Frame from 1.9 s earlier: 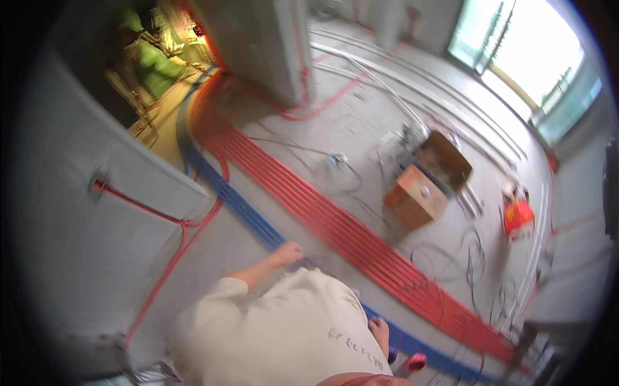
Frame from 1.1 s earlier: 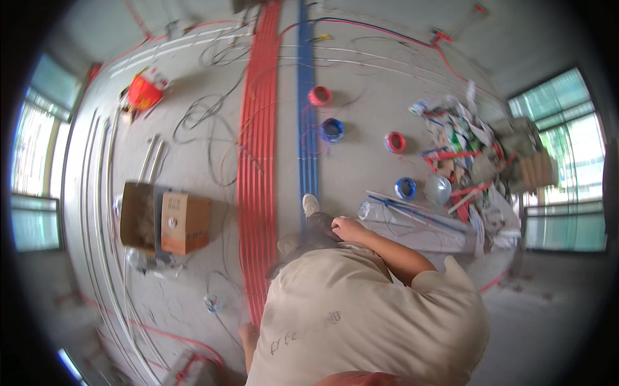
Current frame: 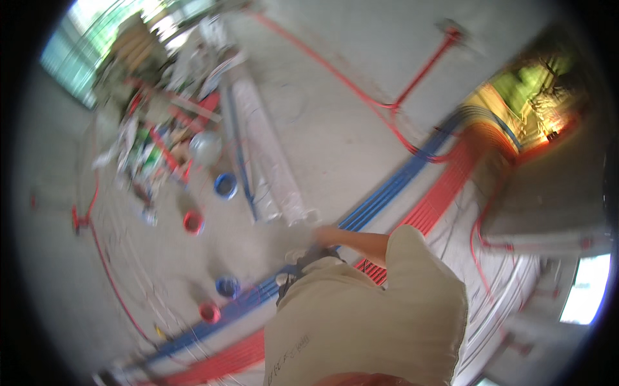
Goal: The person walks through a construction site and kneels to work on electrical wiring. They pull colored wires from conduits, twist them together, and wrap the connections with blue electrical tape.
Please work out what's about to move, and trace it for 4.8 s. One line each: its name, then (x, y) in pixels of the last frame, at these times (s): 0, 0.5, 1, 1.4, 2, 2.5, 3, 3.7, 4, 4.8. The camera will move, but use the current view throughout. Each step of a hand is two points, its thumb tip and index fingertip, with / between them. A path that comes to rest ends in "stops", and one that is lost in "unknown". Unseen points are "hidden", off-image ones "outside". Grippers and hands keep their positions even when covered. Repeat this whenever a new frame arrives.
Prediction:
left hand: (264, 314)/(264, 314) (244, 291)/(244, 291) (245, 334)/(245, 333) (260, 326)/(261, 327) (265, 324)/(267, 325) (216, 329)/(219, 328) (220, 303)/(225, 302) (228, 251)/(232, 248) (227, 248)/(231, 244) (247, 282)/(248, 281)
right hand: (319, 243)/(319, 241) (321, 278)/(323, 276) (312, 261)/(314, 260) (290, 248)/(291, 245) (234, 250)/(236, 247) (188, 244)/(191, 242) (160, 233)/(161, 233) (166, 276)/(168, 277) (169, 282)/(171, 283) (172, 254)/(173, 252)

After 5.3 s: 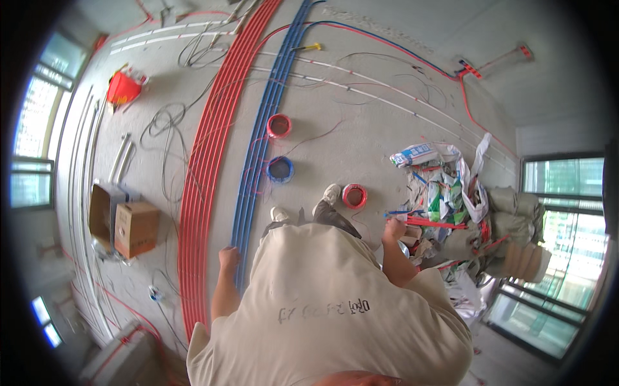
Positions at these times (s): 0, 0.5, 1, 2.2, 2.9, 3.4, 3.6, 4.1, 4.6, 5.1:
left hand: (237, 248)/(238, 249) (270, 189)/(264, 199) (299, 163)/(293, 165) (332, 120)/(328, 122) (392, 159)/(389, 166) (375, 153)/(373, 158) (370, 152)/(370, 157) (371, 145)/(371, 150) (375, 146)/(375, 150) (376, 150)/(373, 154)
right hand: (393, 218)/(390, 218) (384, 213)/(380, 213) (389, 208)/(385, 207) (426, 125)/(425, 125) (410, 90)/(409, 91) (405, 98)/(404, 99) (413, 96)/(412, 97) (411, 113)/(410, 113) (412, 101)/(412, 103) (411, 103)/(410, 105)

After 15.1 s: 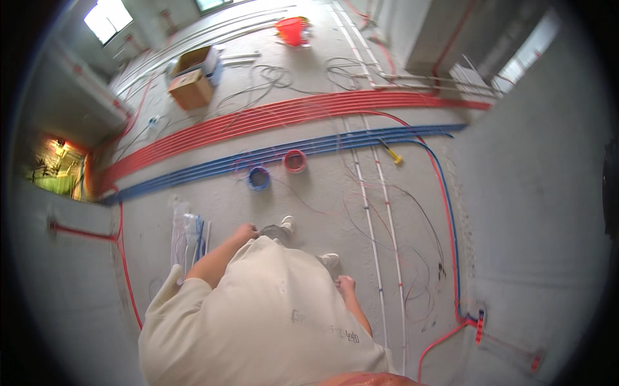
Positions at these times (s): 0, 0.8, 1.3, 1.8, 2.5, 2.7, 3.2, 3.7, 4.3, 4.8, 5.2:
left hand: (259, 234)/(254, 233) (231, 223)/(231, 225) (218, 237)/(218, 240) (216, 213)/(217, 216) (173, 182)/(174, 183) (181, 151)/(179, 153) (249, 168)/(252, 167) (295, 183)/(296, 182) (308, 184)/(308, 182) (379, 212)/(375, 211) (368, 230)/(363, 226)
right hand: (338, 276)/(337, 276) (325, 234)/(324, 234) (306, 201)/(306, 202) (287, 149)/(288, 151) (268, 200)/(267, 202) (265, 236)/(260, 235) (285, 272)/(285, 271) (279, 288)/(279, 288) (355, 296)/(353, 295) (327, 319)/(326, 318) (344, 339)/(344, 338)

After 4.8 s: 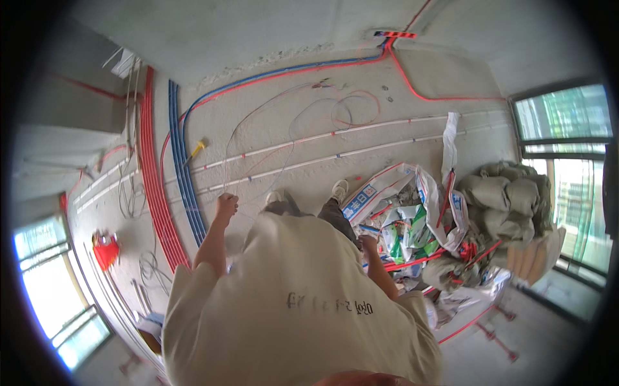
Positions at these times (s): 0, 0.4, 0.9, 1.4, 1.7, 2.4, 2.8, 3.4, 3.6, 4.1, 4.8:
left hand: (237, 199)/(237, 202) (254, 215)/(252, 218) (264, 245)/(266, 248) (236, 215)/(237, 218) (247, 199)/(247, 202) (269, 211)/(269, 215) (281, 214)/(278, 216) (346, 115)/(344, 119) (374, 79)/(372, 84) (421, 69)/(419, 72) (427, 88)/(427, 91)
right hand: (360, 236)/(359, 237) (387, 212)/(387, 212) (352, 173)/(352, 176) (359, 187)/(358, 188) (366, 197)/(364, 198) (383, 192)/(381, 192) (391, 176)/(388, 176) (438, 141)/(436, 143) (453, 109)/(451, 111) (409, 45)/(407, 46) (395, 37)/(394, 37)

